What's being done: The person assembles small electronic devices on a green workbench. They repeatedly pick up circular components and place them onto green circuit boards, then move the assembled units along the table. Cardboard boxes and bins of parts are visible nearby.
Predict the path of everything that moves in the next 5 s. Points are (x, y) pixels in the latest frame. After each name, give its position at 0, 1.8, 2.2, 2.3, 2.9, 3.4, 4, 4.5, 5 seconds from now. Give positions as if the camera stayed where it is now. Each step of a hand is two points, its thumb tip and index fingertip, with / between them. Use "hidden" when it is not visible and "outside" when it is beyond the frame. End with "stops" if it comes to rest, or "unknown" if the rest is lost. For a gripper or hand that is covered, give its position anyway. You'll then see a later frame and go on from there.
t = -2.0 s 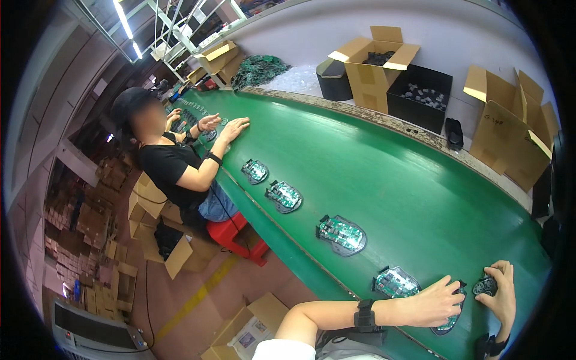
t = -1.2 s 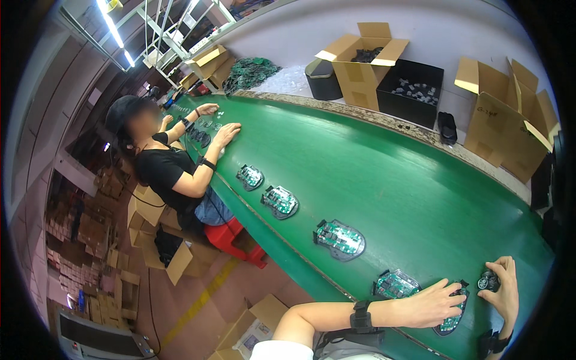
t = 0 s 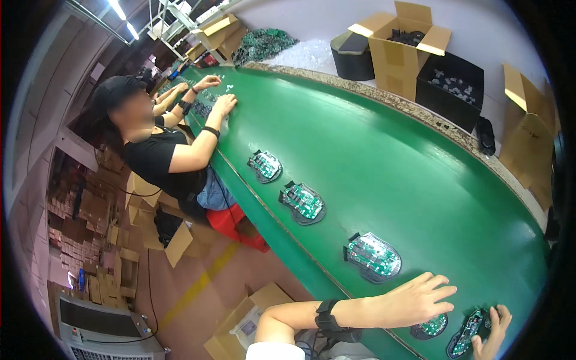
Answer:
small spoked scroll wheel: hidden hidden hidden hidden hidden (508, 300) (510, 300) (509, 305) (494, 320)
left hand: (431, 314)/(448, 303) (426, 299)/(442, 288) (426, 293)/(442, 282) (427, 290)/(443, 280) (441, 285)/(458, 279) (448, 353)/(477, 343) (446, 347)/(467, 338) (440, 352)/(460, 348) (439, 355)/(467, 346)

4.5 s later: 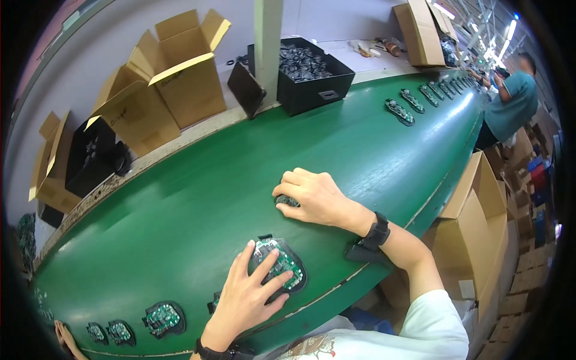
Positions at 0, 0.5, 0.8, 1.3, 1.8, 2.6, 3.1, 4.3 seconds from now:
mouse base with green circuit board: (279, 265) (288, 267) (293, 264) (294, 262) (297, 260) (292, 251) (282, 249) (285, 242)
mouse base with green circuit board: (217, 303) (217, 303) (217, 303) (217, 303) (217, 303) (217, 303) hidden (264, 293)
small spoked scroll wheel: (282, 200) (272, 235) (276, 251) (281, 248) (285, 245) (283, 244) (271, 259) (271, 252)
left hand: (281, 296)/(288, 277) (286, 297)/(291, 269) (291, 293)/(294, 264) (290, 292)/(293, 261) (294, 290)/(297, 260) (290, 286)/(298, 251) (283, 293)/(291, 257) (253, 321)/(252, 273)
right hand: (281, 206)/(279, 196) (285, 233)/(267, 225) (292, 250)/(272, 245) (296, 252)/(281, 239) (302, 246)/(284, 236) (320, 249)/(305, 238) (311, 261)/(309, 253) (315, 270)/(302, 238)

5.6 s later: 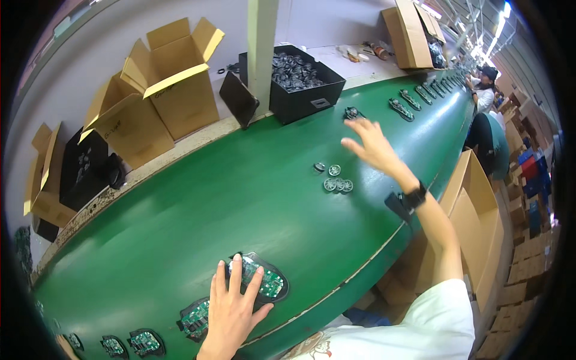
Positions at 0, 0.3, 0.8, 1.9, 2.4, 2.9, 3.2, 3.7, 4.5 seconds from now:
mouse base with green circuit board: (259, 279) (275, 279) (278, 276) (280, 275) (279, 270) (281, 268) (275, 267) (275, 267) (279, 264)
small spoked scroll wheel: (329, 184) (303, 202) (256, 231) (267, 261) (273, 261) (274, 260) (269, 270) (268, 279) (269, 276)
left hand: (265, 307)/(259, 273) (280, 305)/(282, 271) (285, 301)/(286, 270) (276, 294)/(282, 271) (277, 293)/(286, 268) (283, 295)/(289, 269) (270, 298)/(284, 273) (263, 297)/(286, 272) (264, 297)/(287, 272)
right hand: (342, 147)/(347, 124) (316, 179)/(321, 159) (262, 237)/(252, 224) (272, 265)/(266, 252) (293, 267)/(267, 251) (298, 268)/(274, 252) (307, 257)/(295, 249) (307, 277)/(304, 271) (315, 279)/(308, 262)

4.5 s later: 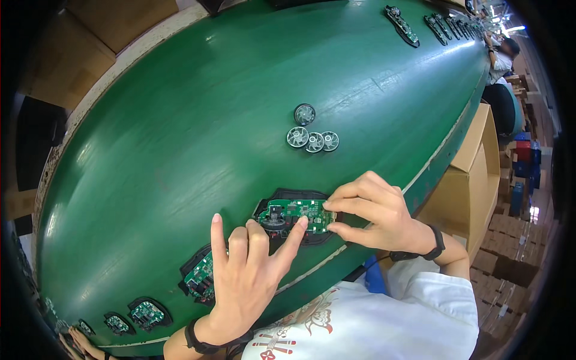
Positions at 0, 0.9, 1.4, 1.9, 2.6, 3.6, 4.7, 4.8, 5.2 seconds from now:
mouse base with green circuit board: (295, 216) (334, 193) (380, 45) (390, 25) stops
mouse base with green circuit board: (201, 274) (232, 257) (245, 239) (248, 232) (257, 229) (269, 227) (274, 223) (271, 220) (252, 226)
small spoked scroll wheel: (298, 137) (298, 137) (298, 137) (298, 137) (282, 158) (265, 198) (270, 194) (270, 195) (252, 222)
small spoked scroll wheel: (314, 142) (314, 142) (314, 142) (314, 142) (304, 154) hidden (329, 153) stops
left hand: (268, 250)/(301, 219) (220, 282)/(220, 242) (225, 250)/(261, 227) (248, 264)/(244, 218) (257, 269)/(260, 233) (260, 257)/(268, 225) (268, 254)/(274, 220) (269, 252)/(275, 217) (236, 258)/(257, 224)
right hand: (334, 227)/(329, 205) (334, 222)/(331, 184) (373, 62)/(386, 45) (345, 105)/(347, 75) (283, 170)/(273, 158) (274, 211)/(238, 199) (281, 211)/(249, 189) (290, 218)/(258, 200) (306, 213)/(287, 203)

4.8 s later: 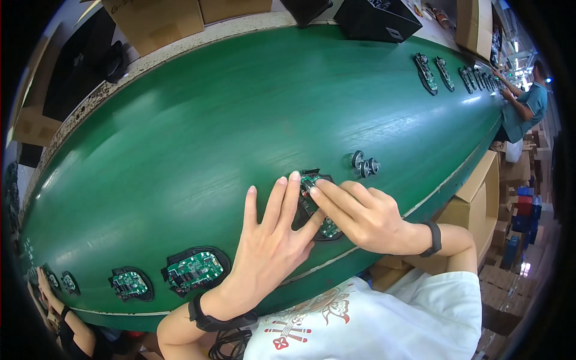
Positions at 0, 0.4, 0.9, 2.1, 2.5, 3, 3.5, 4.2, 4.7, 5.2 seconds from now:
mouse base with green circuit board: (320, 208) (310, 207) (306, 206) (351, 80) (403, 79) stops
mouse base with green circuit board: (195, 271) (195, 271) (195, 271) (212, 255) (237, 225) (270, 215) (275, 214) (289, 214) (292, 212) (293, 207)
small spoked scroll wheel: (311, 191) (291, 208) (290, 207) hidden hidden hidden hidden hidden hidden hidden
small spoked scroll wheel: (364, 169) (364, 169) (364, 169) (364, 169) (364, 169) (334, 169) (302, 190) (281, 199) (285, 197) (289, 192)
left hand: (303, 241)/(321, 207) (276, 240)/(306, 210) (274, 241)/(311, 210) (212, 279)/(206, 234) (236, 247)/(261, 219) (260, 253)/(277, 211) (267, 255)/(287, 210) (270, 237)/(286, 212) (273, 235)/(290, 208) (278, 233)/(294, 207)
right hand: (334, 210)/(317, 186) (349, 206)/(340, 193) (332, 221)/(333, 213) (350, 108)/(361, 88) (388, 141)/(395, 106) (328, 179)/(320, 152) (305, 202)/(296, 177) (289, 210)/(265, 183) (298, 206)/(279, 185) (311, 213)/(295, 194)

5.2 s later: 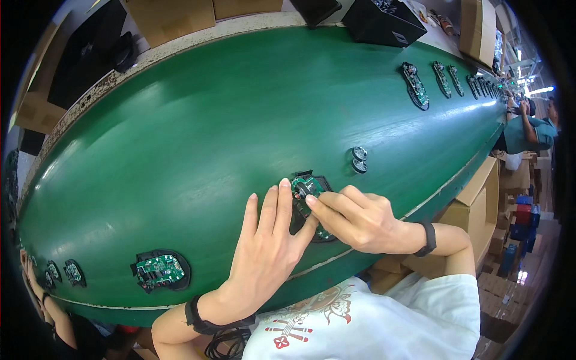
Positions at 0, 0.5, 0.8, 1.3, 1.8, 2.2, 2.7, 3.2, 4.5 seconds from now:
mouse base with green circuit board: (312, 207) (310, 206) (313, 203) (316, 199) (314, 202) (299, 110) (395, 82) stops
mouse base with green circuit board: (161, 270) (161, 270) (161, 270) (161, 270) (161, 270) (172, 264) (191, 251) (278, 207) (301, 209)
small spoked scroll wheel: (304, 192) (290, 213) (290, 215) (294, 212) (300, 208) (279, 108) hidden hidden hidden
small spoked scroll wheel: (359, 166) (359, 166) (359, 166) (359, 166) (359, 166) (359, 166) (359, 166) (326, 163) (295, 191)
small spoked scroll wheel: (359, 154) (359, 154) (359, 154) (359, 154) (359, 154) (359, 154) (359, 154) (343, 171) hidden
left hand: (292, 232)/(310, 207) (281, 240)/(313, 212) (277, 241)/(311, 212) (292, 240)/(318, 210) (260, 262)/(281, 213) (183, 291)/(169, 249) (198, 271)/(209, 237) (262, 236)/(297, 214) (287, 245)/(304, 207)
right hand: (327, 213)/(313, 193) (346, 204)/(341, 197) (337, 219)/(338, 211) (339, 214)/(337, 210) (343, 228)/(331, 210) (307, 146)/(306, 120) (383, 121)/(387, 102) (331, 178)/(328, 152) (318, 189)/(299, 175)

